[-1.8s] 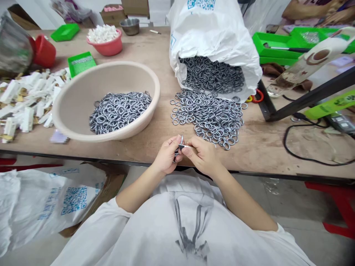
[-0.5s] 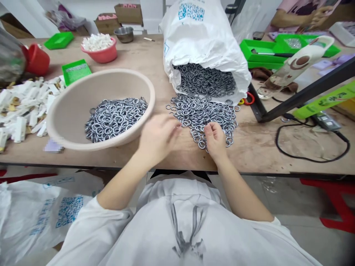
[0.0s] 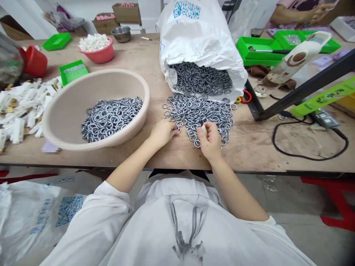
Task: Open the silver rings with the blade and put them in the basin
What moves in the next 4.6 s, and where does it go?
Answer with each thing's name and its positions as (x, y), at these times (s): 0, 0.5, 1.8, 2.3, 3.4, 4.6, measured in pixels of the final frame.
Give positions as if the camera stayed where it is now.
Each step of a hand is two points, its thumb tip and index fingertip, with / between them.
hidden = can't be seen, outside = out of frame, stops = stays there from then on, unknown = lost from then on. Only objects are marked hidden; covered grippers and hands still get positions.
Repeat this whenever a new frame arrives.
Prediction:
small blade with white handle: (204, 129) (191, 137) (185, 135) (178, 129) (182, 140) (178, 134)
bunch of silver rings: hidden (184, 140) (177, 148) (157, 144) (171, 147) (162, 150)
left hand: (178, 133)/(176, 133) (191, 149)/(184, 148) (181, 141)/(176, 152) (158, 137)/(161, 139) (172, 137)/(172, 147) (165, 135)/(167, 142)
right hand: (198, 128)/(201, 128) (183, 140)/(186, 144) (184, 138)/(190, 148) (179, 131)/(180, 132) (177, 144)/(177, 145) (168, 134)/(171, 141)

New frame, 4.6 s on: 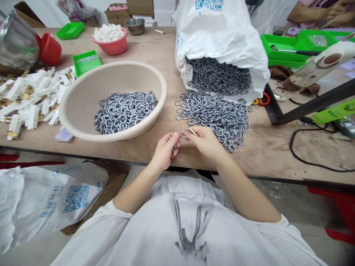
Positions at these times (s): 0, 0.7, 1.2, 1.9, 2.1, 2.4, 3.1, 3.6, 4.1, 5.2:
small blade with white handle: (192, 132) (196, 142) (197, 129) (202, 129) (197, 139) (195, 137) (190, 145) (187, 122) (204, 135) (194, 146)
bunch of silver rings: (175, 147) (187, 145) (190, 151) (180, 146) (187, 149) (186, 152) (183, 149) (172, 148) (185, 148) (186, 150)
silver ring: (185, 134) (189, 140) hidden hidden hidden hidden hidden hidden hidden hidden
left hand: (180, 132)/(180, 139) (191, 133)/(187, 147) (194, 141)/(187, 156) (185, 135)/(185, 139) (192, 134)/(190, 145) (191, 135)/(189, 146) (189, 136)/(185, 148) (178, 137)/(179, 135) (198, 142)/(196, 148) (194, 142)/(187, 148)
right hand: (182, 131)/(183, 139) (198, 142)/(194, 148) (197, 130)/(199, 142) (193, 127)/(192, 135) (189, 136)/(188, 140) (187, 140)/(185, 137) (189, 146)/(192, 154) (187, 124)/(190, 123) (196, 137)/(199, 144) (193, 147)/(197, 154)

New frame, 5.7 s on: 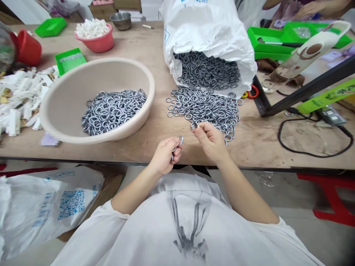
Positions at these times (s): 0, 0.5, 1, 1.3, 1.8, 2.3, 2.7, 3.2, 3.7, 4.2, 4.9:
small blade with white handle: (196, 126) (193, 105) (192, 128) (194, 130) (194, 136) (192, 125) (187, 117) (188, 132) (189, 136) (186, 141) (185, 117)
bunch of silver rings: (176, 148) (165, 145) (179, 144) (179, 144) (178, 145) (183, 153) (168, 145) (177, 146) (177, 147) (176, 146) (165, 145)
left hand: (184, 141)/(180, 148) (170, 132)/(168, 137) (185, 129)/(182, 136) (184, 131)/(182, 141) (183, 132)/(180, 144) (188, 139)/(182, 152) (172, 129)/(169, 141) (181, 130)/(181, 135) (181, 130)/(180, 141) (181, 131)/(178, 143) (167, 134)/(170, 138)
right hand: (194, 127)/(193, 132) (187, 111)/(190, 110) (183, 126)/(184, 133) (184, 129)/(182, 129) (188, 139)/(188, 141) (191, 127)/(197, 139) (183, 120)/(188, 117) (180, 129)/(178, 134) (178, 138)/(177, 129) (183, 142)/(187, 151) (186, 119)/(188, 117)

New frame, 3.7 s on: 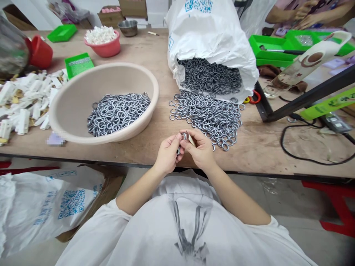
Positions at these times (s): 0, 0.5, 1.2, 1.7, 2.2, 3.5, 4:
small blade with white handle: (191, 140) (188, 144) (188, 120) (192, 131) hidden (196, 122) (199, 118)
bunch of silver rings: (179, 150) (178, 149) (167, 148) (177, 150) (180, 151) (170, 148) (169, 147)
left hand: (183, 133)/(182, 144) (184, 134)/(180, 146) (169, 137)/(172, 141) (182, 132)/(180, 137) (185, 135)/(183, 143) (179, 136)/(179, 141) (175, 131)/(174, 138)
right hand: (180, 141)/(179, 132) (185, 145)/(188, 154) (188, 122)/(190, 120) (184, 130)/(186, 137) unknown

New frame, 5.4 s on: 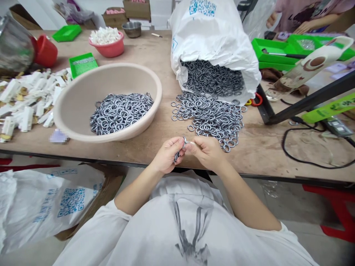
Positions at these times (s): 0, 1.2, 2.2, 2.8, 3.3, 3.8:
small blade with white handle: (190, 143) (194, 132) (196, 141) (191, 146) (198, 140) (200, 139)
left hand: (189, 140)/(183, 150) (182, 132)/(183, 139) (187, 136)/(183, 145) (187, 140)/(183, 148) (191, 144)/(187, 151) (191, 135)/(185, 145)
right hand: (186, 140)/(195, 151) (187, 129)/(185, 138) (189, 141)/(193, 148) (185, 148)/(194, 155) (188, 144)/(187, 144) (201, 140)/(194, 139)

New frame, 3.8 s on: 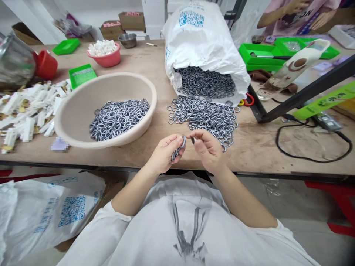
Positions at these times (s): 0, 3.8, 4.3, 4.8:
small blade with white handle: (194, 140) (235, 129) (233, 130) (232, 130)
right hand: (195, 141)/(189, 141) (228, 124)/(225, 132) (225, 125)/(224, 133) (225, 124)/(223, 133)

